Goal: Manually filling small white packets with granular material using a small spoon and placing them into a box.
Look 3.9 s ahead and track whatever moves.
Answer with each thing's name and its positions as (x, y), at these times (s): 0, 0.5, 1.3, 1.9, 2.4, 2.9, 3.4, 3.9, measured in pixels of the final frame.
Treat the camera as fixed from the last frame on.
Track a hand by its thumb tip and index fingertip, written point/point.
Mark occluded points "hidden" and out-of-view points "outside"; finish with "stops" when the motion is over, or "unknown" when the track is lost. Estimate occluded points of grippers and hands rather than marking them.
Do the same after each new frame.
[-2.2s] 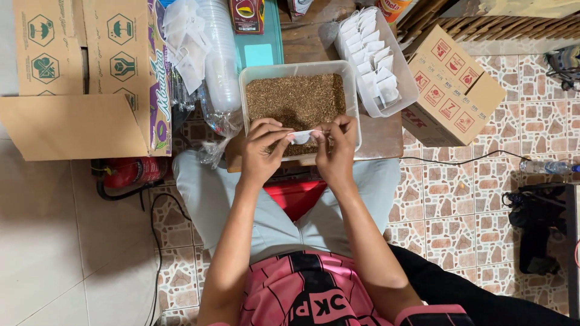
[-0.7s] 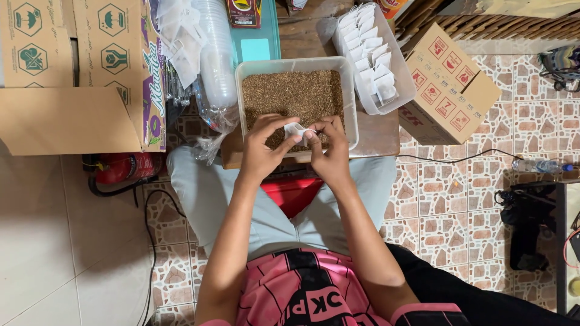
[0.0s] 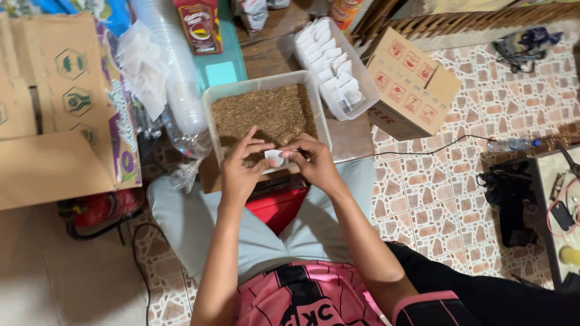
white sachet: (275, 158) (354, 100) (348, 88) (347, 89) (346, 82) (348, 85) (337, 86) (343, 88)
left hand: (279, 159)/(258, 127) (248, 165)/(251, 155) (242, 163)/(243, 150) (242, 167)/(238, 152) stops
right hand: (283, 155)/(280, 149) (361, 92)/(358, 91) (353, 102)/(354, 87) (345, 98)/(355, 94) (343, 96)/(352, 71) (360, 95)/(360, 85) (351, 96)/(351, 83) (350, 95)/(342, 74)

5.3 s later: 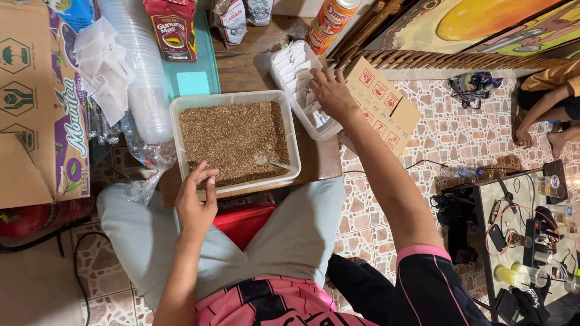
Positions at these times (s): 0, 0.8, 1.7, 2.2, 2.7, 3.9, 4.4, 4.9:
right hand: (323, 114)/(315, 87) (322, 113)/(311, 86) (320, 100)/(303, 68) (314, 93)/(303, 77) (314, 86)/(296, 61) (307, 104)/(284, 53) (293, 92)/(285, 65) (302, 98)/(297, 81)

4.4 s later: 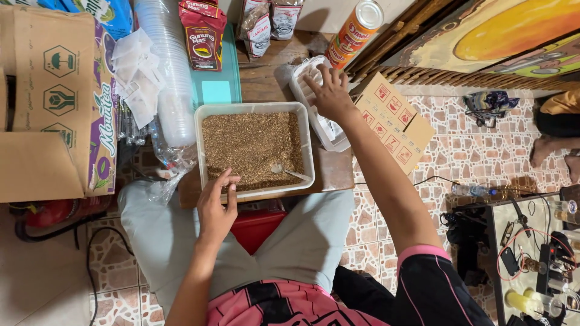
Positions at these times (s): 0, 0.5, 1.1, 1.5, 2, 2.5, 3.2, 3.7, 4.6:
white sachet: hidden hidden hidden hidden hidden (248, 171) (258, 193) (258, 187) (251, 183)
left hand: (233, 186)/(231, 168) (232, 186)/(231, 168) (239, 176)/(252, 156) (165, 134)/(157, 114) (138, 116)/(139, 112) (233, 179)/(236, 175) (253, 183)/(257, 177) (252, 191)/(247, 187) (251, 181)/(246, 178)
right hand: (312, 103)/(306, 76) (320, 110)/(317, 92) (300, 175)/(301, 175) (288, 180)/(291, 183) (299, 186)/(301, 188) (260, 174)/(254, 164) (252, 195)/(262, 183) (254, 194)/(261, 186) (256, 185)/(262, 178)

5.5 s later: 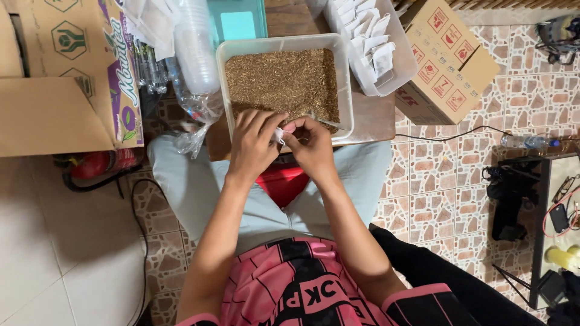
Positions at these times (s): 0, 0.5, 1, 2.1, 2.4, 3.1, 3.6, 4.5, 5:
white sachet: (280, 136) (251, 128) (242, 131) (245, 127) (244, 127) (245, 127) (247, 126) (255, 126) (252, 126)
small metal spoon: (326, 122) (320, 118) (329, 97) (295, 76) (277, 126) (289, 112) (281, 99) (302, 94) (303, 101)
left hand: (276, 128)/(286, 115) (263, 113)/(255, 102) (252, 111)/(242, 101) (251, 111)/(239, 98) (252, 110)/(240, 99) (251, 111)/(240, 99) (252, 111)/(242, 99) (267, 116)/(259, 103) (267, 113)/(258, 105)
right hand: (281, 134)/(286, 127) (326, 120)/(325, 109) (324, 95)/(326, 97) (306, 76)/(303, 79) (282, 123)/(281, 124) (301, 111)/(301, 110) (293, 99)/(290, 100) (317, 92)/(313, 99) (316, 94)/(313, 104)

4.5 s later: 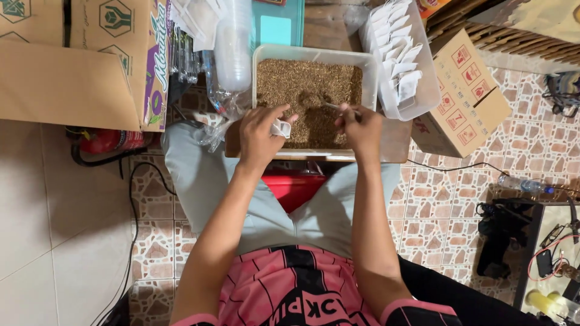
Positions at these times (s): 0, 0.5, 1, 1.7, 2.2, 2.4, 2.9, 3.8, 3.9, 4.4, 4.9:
white sachet: (281, 129) (279, 128) (289, 141) (292, 130) (289, 127) (285, 120) (279, 125) (282, 127) (283, 126) (286, 123) (289, 122)
small metal spoon: (326, 105) (325, 112) (321, 120) (309, 125) (318, 127) (320, 119) (317, 120) (334, 110) (337, 111) (330, 123) (324, 122)
left hand: (293, 121)/(289, 107) (296, 118)/(288, 109) (307, 127)/(303, 121) (293, 123)/(301, 112) (299, 118)/(296, 113) (294, 119)/(292, 112) (292, 115)/(286, 110) (296, 119)/(290, 112) (296, 118)/(290, 113) (294, 122)/(292, 113) (294, 125)/(294, 113)
right hand: (345, 106)/(339, 112) (342, 107)/(336, 117) (330, 114)/(331, 123) (291, 142)/(299, 133) (317, 148)/(320, 144) (338, 133)/(341, 129) (332, 125)/(331, 123) (358, 114)/(349, 118) (362, 114)/(353, 117) (360, 124)/(351, 123) (350, 117)/(340, 119)

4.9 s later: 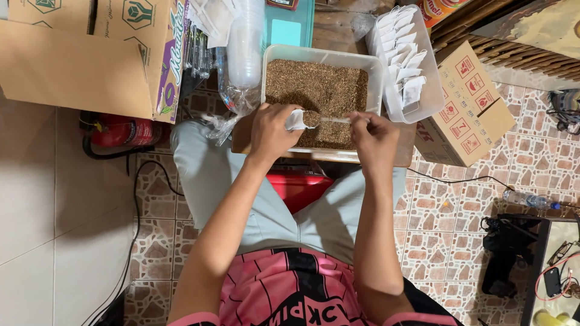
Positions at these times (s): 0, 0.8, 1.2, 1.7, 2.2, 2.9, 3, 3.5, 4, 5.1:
small metal spoon: (330, 119) (348, 100) (313, 117) (340, 111) (347, 111) (332, 118) (330, 118) (313, 110) (339, 101) (349, 132)
left hand: (300, 123)/(300, 110) (301, 115)/(290, 113) (300, 116)/(291, 112) (299, 117)/(294, 112) (300, 122)/(298, 112) (298, 124)/(296, 112) (297, 124)/(295, 112) (296, 124)/(295, 111) (299, 121)/(292, 111) (309, 107)/(298, 106)
right hand: (355, 115)/(345, 116) (373, 100)/(365, 103) (321, 116)/(317, 123) (365, 113)/(355, 125) (377, 110)/(364, 119) (363, 110)/(353, 123) (360, 110)/(349, 123) (327, 97)/(332, 108) (369, 92)/(368, 107) (365, 132)/(361, 140)

